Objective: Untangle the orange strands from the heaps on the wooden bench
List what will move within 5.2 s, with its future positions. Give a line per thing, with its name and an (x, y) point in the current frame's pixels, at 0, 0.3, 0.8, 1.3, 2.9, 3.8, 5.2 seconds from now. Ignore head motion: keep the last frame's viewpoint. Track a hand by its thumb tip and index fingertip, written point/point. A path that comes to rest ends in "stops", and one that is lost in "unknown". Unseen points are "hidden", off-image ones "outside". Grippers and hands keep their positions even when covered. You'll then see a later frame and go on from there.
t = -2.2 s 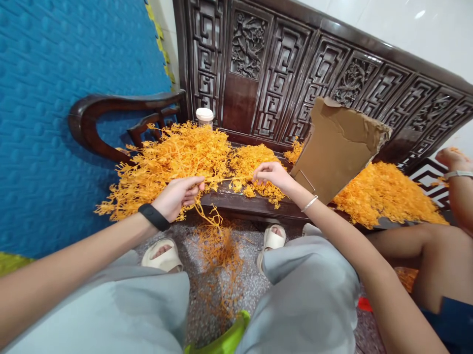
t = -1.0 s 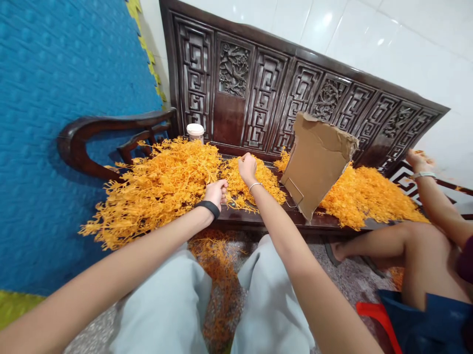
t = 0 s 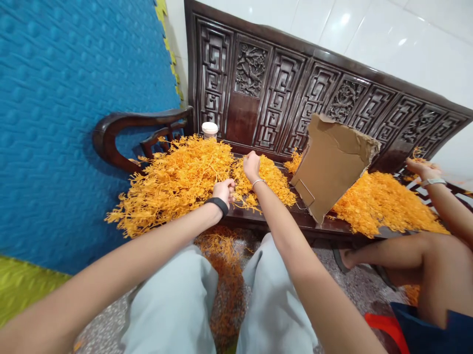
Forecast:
thin orange plastic strand, mostly bare: (235, 194) (246, 223) (224, 207) (223, 200) (233, 214) (220, 218) hidden
left hand: (238, 185)/(234, 190) (243, 192)/(236, 202) (209, 183)/(206, 193) (207, 178)/(207, 187) (224, 189)/(215, 202) (213, 182)/(212, 193) unknown
right hand: (253, 158)/(250, 158) (281, 168)/(281, 165) (258, 169)/(255, 168) (235, 189)/(228, 191) unknown

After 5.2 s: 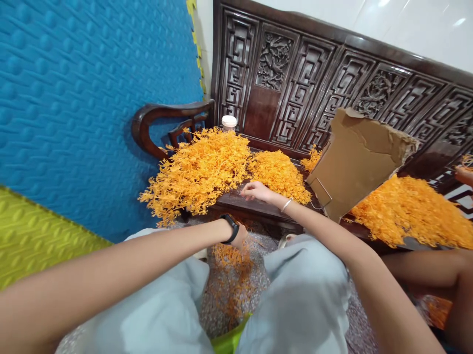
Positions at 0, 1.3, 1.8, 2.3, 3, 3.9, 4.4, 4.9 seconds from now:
branching orange plastic strand with florets: hidden hidden hidden hidden hidden (199, 130) (227, 64) (212, 77)
right hand: (243, 194)/(242, 196) (232, 148)/(224, 148) (210, 153)/(205, 148) (171, 149)/(174, 151) (190, 127)/(192, 127) (199, 120)/(200, 125) (237, 52)/(229, 48) (218, 72)/(214, 72)

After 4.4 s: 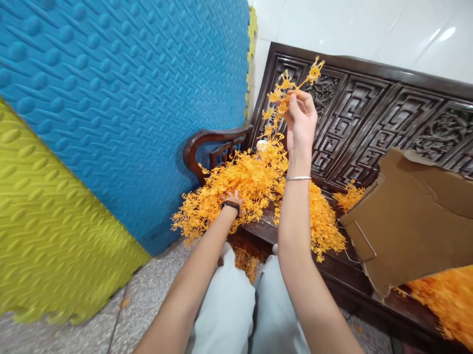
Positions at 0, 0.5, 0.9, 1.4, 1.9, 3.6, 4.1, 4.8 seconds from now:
branching orange plastic strand with florets: (280, 106) (265, 118) (260, 118) (258, 120) (262, 108) (322, 101) (349, 125) (367, 132)
left hand: (246, 212)/(243, 200) (278, 188)/(278, 179) (249, 193)/(248, 178) (250, 194)/(244, 177) (250, 195)/(244, 181) unknown
right hand: (293, 97)/(285, 92) (273, 115)/(268, 113) (275, 111)/(269, 112) (269, 112)/(262, 112) (281, 98)/(272, 98) (374, 72)/(356, 68) (419, 110)/(425, 90) (440, 111)/(455, 88)

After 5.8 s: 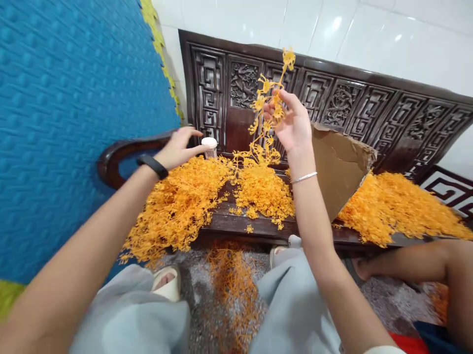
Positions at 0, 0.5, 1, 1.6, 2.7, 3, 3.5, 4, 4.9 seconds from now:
branching orange plastic strand with florets: (266, 118) (236, 256) (218, 237) (210, 259) (220, 237) (220, 238) (215, 234) (219, 237) (231, 239)
left hand: (208, 149)/(203, 139) (250, 204)/(252, 201) (232, 206)/(228, 208) (226, 246)/(221, 246) (229, 213)/(230, 208) (230, 214)/(230, 212) (233, 207)/(226, 212) (243, 212)/(234, 217) (246, 203)/(240, 210)
right hand: (285, 87)/(272, 93) (251, 184)/(249, 183) (244, 228)/(241, 229) (243, 200)/(242, 200) (247, 195)/(246, 197) (240, 191)/(236, 195) (247, 204)/(248, 202) (257, 202)/(257, 201) (257, 188)/(256, 188)

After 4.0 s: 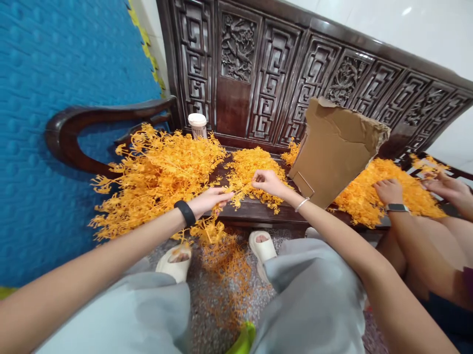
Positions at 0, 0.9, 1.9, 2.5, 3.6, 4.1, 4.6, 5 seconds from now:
branching orange plastic strand with florets: (211, 222) (225, 224) (236, 221) (216, 235) (206, 215) (209, 220) (228, 210) (230, 207)
left hand: (238, 196)/(228, 201) (241, 186)/(235, 194) (239, 191)/(234, 198) (231, 200)/(229, 204) (220, 182)/(211, 191) (227, 186)/(226, 192) (234, 178)/(234, 181) (231, 173)/(229, 177)
right hand: (253, 185)/(254, 185) (253, 170)/(252, 170) (263, 157)/(260, 154) (264, 164)/(264, 155) (229, 183)/(232, 181) (242, 170)/(243, 172) (243, 160)/(242, 163) (237, 154)/(234, 155)

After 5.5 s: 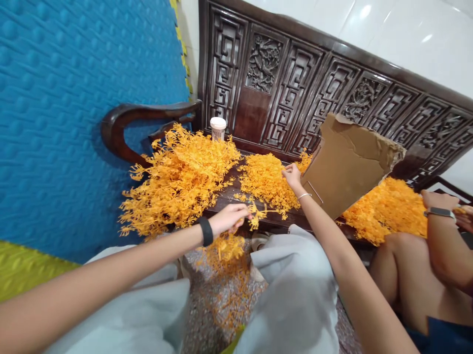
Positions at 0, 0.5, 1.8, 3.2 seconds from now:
branching orange plastic strand with florets: (235, 234) (214, 234) (236, 242) (232, 245)
left hand: (251, 212)/(250, 220) (229, 208)/(228, 212) (250, 231)/(249, 235) (247, 234)/(245, 238)
right hand: (284, 171)/(285, 169) (269, 175)/(268, 172) (261, 176)/(268, 167) unknown

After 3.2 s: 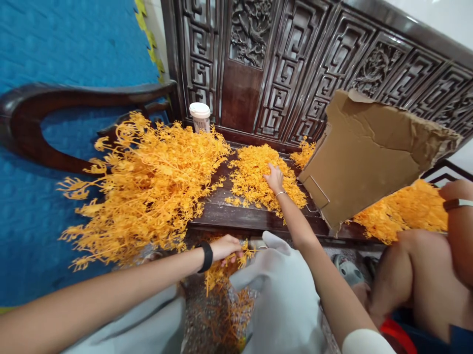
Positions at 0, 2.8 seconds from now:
left hand: (243, 249)/(241, 256) (238, 248)/(232, 254)

